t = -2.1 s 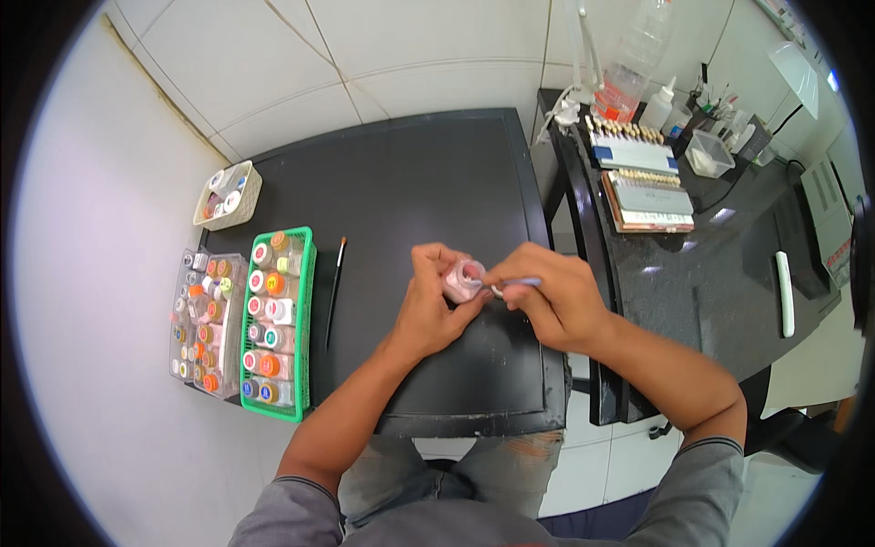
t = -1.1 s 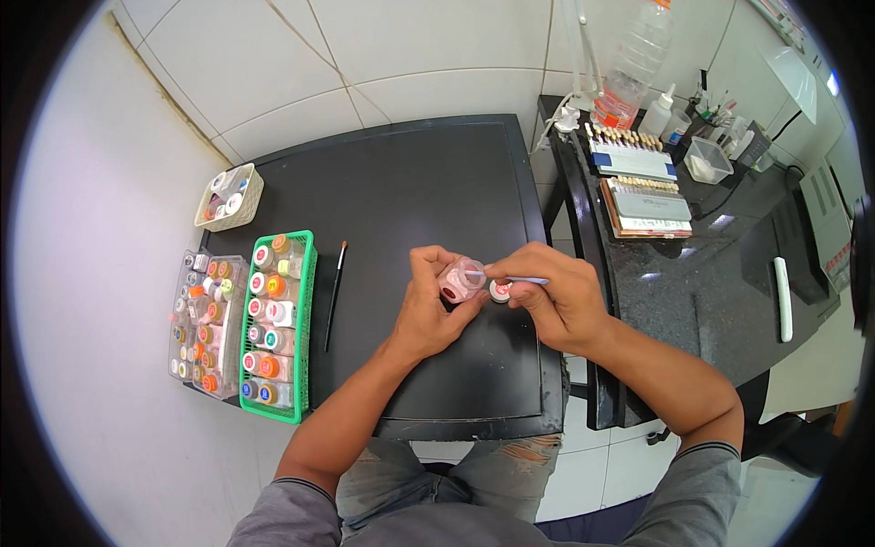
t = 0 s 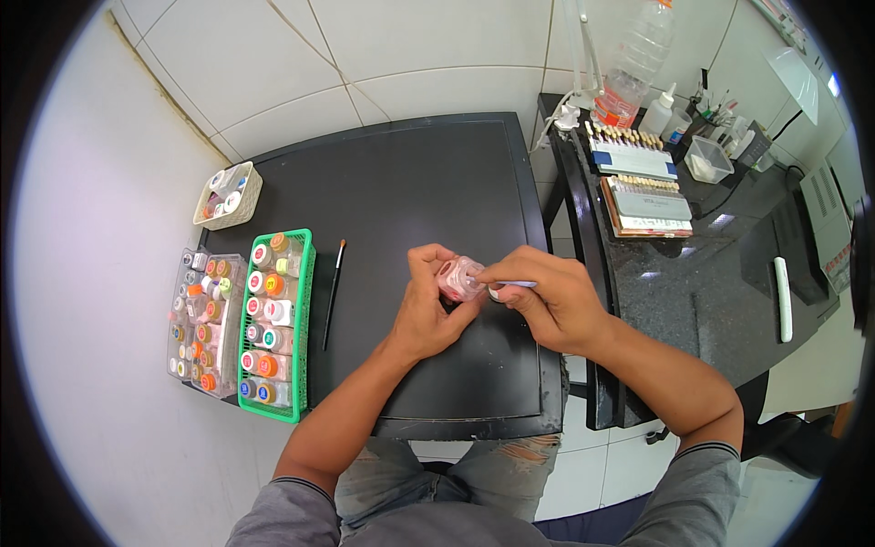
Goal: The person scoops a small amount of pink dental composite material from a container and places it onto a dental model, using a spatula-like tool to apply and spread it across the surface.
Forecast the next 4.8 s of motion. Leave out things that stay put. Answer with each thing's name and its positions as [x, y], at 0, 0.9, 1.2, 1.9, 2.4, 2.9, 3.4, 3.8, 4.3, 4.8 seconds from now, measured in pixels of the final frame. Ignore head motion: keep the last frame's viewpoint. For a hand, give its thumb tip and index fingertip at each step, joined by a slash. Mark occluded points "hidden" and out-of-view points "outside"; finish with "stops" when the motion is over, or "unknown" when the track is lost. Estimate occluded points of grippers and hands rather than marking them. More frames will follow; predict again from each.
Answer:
lavender plastic spatula: [506, 283] [509, 285] [516, 284] [506, 286] [506, 299] [499, 294] [510, 287] [511, 300] [499, 308] [507, 297]
left hand: [480, 294]/[450, 250] [481, 299]/[469, 254] [481, 299]/[468, 252] [481, 291]/[467, 243] [482, 292]/[452, 258] [486, 293]/[450, 260] [476, 297]/[471, 249] [484, 293]/[459, 258] [476, 295]/[469, 251] [491, 306]/[478, 258]
right hand: [496, 294]/[489, 277] [499, 293]/[489, 286] [504, 293]/[496, 282] [491, 298]/[490, 284] [488, 310]/[485, 293] [489, 307]/[487, 288] [494, 300]/[496, 284] [494, 320]/[493, 297] [490, 343]/[487, 307] [492, 307]/[489, 285]

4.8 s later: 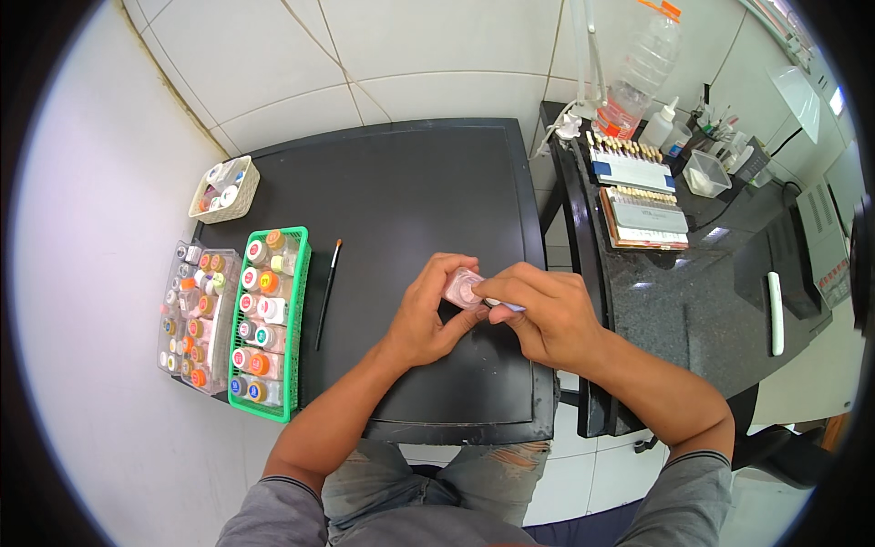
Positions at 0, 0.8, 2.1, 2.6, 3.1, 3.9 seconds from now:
left hand: [485, 312]/[474, 263] [488, 310]/[458, 266] [482, 309]/[471, 268] [473, 299]/[461, 261] [480, 302]/[456, 268] [480, 307]/[472, 264]

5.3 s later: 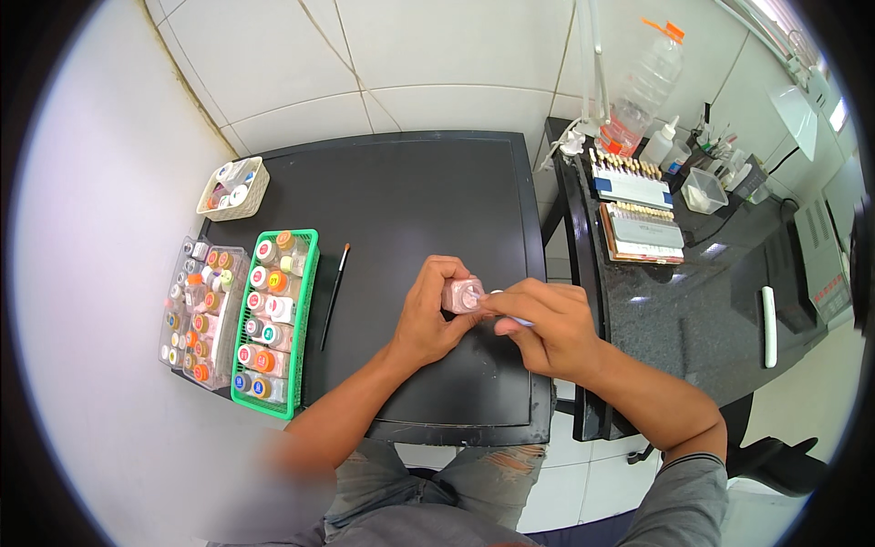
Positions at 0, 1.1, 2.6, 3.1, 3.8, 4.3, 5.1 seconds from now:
clear jar of pink powder: [462, 295] [456, 270] [380, 421] [368, 430] [396, 426] [394, 435] [258, 361]
white screw cap with red label: [496, 293] [499, 301] [395, 415] [380, 429] [418, 424] [414, 434] [271, 358]
lavender plastic spatula: [509, 316] [561, 265] [438, 409] [421, 433] hidden hidden [305, 371]
pink powder jar with white flip-top lid: [247, 354] [247, 354] [247, 354] [247, 354] [247, 354] [263, 353] [181, 340]
left hand: [487, 311]/[466, 273] [476, 293]/[443, 248] [402, 454]/[390, 404] [384, 450]/[387, 414] [252, 358]/[245, 342] [263, 362]/[258, 343] [157, 342]/[164, 315]
right hand: [489, 322]/[487, 303] [510, 312]/[497, 293] [401, 449]/[397, 400] [386, 453]/[371, 412] [410, 451]/[418, 407] [409, 463]/[413, 419] [272, 383]/[273, 341]

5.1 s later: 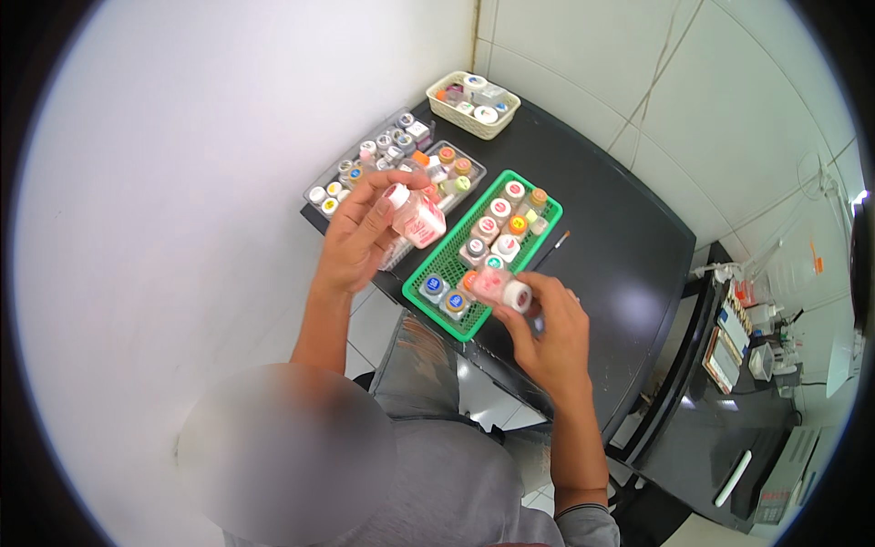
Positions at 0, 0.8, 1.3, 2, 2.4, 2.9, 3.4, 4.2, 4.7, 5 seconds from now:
clear jar of pink powder: [496, 287] [459, 269] stops
white screw cap with red label: [518, 295] [458, 263] stops
lavender plastic spatula: [539, 321] [545, 272] [621, 292] [697, 314] [700, 353] [668, 351] [668, 352] [658, 346] stops
pink powder jar with white flip-top lid: [416, 216] [411, 277] [533, 363] [639, 313] [629, 313] [631, 327] [634, 333] [627, 328] stops
left hand: [386, 200]/[407, 179] [401, 252]/[424, 228] [542, 363]/[567, 311] [641, 342]/[649, 307] [630, 336]/[638, 307] [632, 352]/[640, 322] [631, 351]/[650, 324] [624, 344]/[642, 319] stops
right hand: [492, 310]/[519, 280] [458, 274]/[472, 252] [553, 357]/[552, 336] [690, 328]/[698, 299] [700, 353]/[698, 350] [657, 350]/[666, 341] [658, 348]/[662, 341] [651, 345]/[657, 338] stops

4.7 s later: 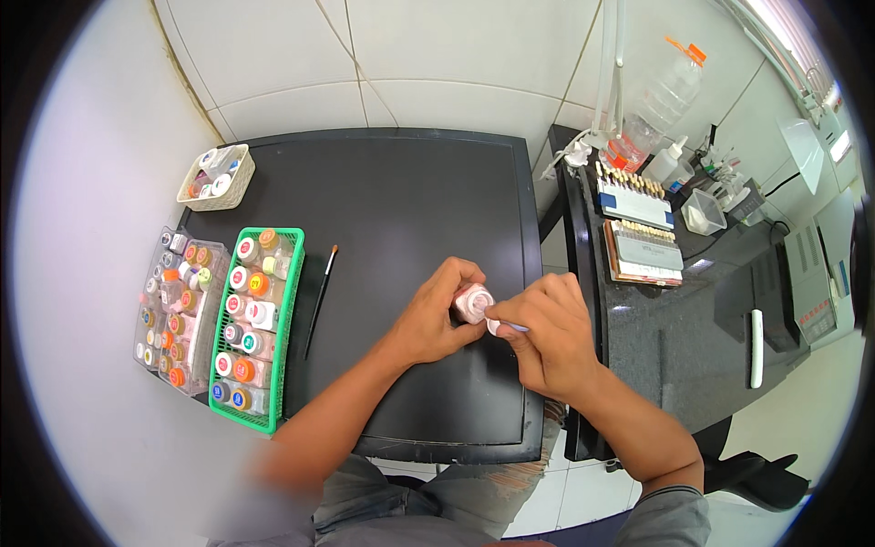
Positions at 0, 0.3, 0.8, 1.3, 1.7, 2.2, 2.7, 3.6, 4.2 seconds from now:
lavender plastic spatula: [511, 325] [509, 315] [518, 313] [508, 320] [497, 325] [505, 319] [518, 321] [513, 313] [517, 300]
right hand: [495, 325]/[489, 308] [499, 318]/[494, 303] [504, 318]/[499, 306] [500, 327]/[492, 314] [498, 334]/[490, 320] [501, 323]/[493, 309] [504, 321]/[494, 307] [502, 320]/[497, 308] [508, 304]/[502, 295]

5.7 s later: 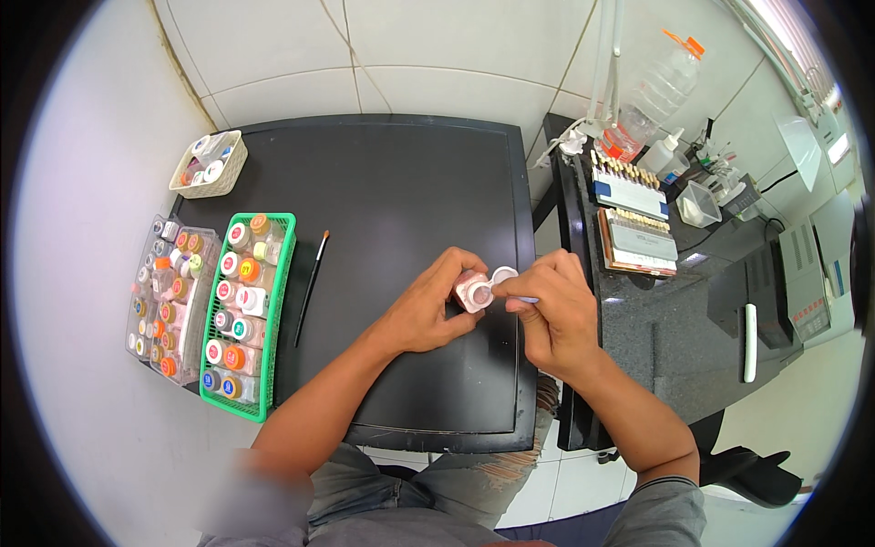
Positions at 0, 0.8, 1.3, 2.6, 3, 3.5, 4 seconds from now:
lavender plastic spatula: [517, 298] [500, 305] [512, 302] [507, 306] [510, 298] [503, 298] [517, 303]
left hand: [475, 314]/[481, 272] [483, 313]/[462, 269] [475, 311]/[487, 264] [474, 306]/[478, 268] [471, 313]/[480, 274] [489, 312]/[467, 262] [492, 312]/[465, 265]

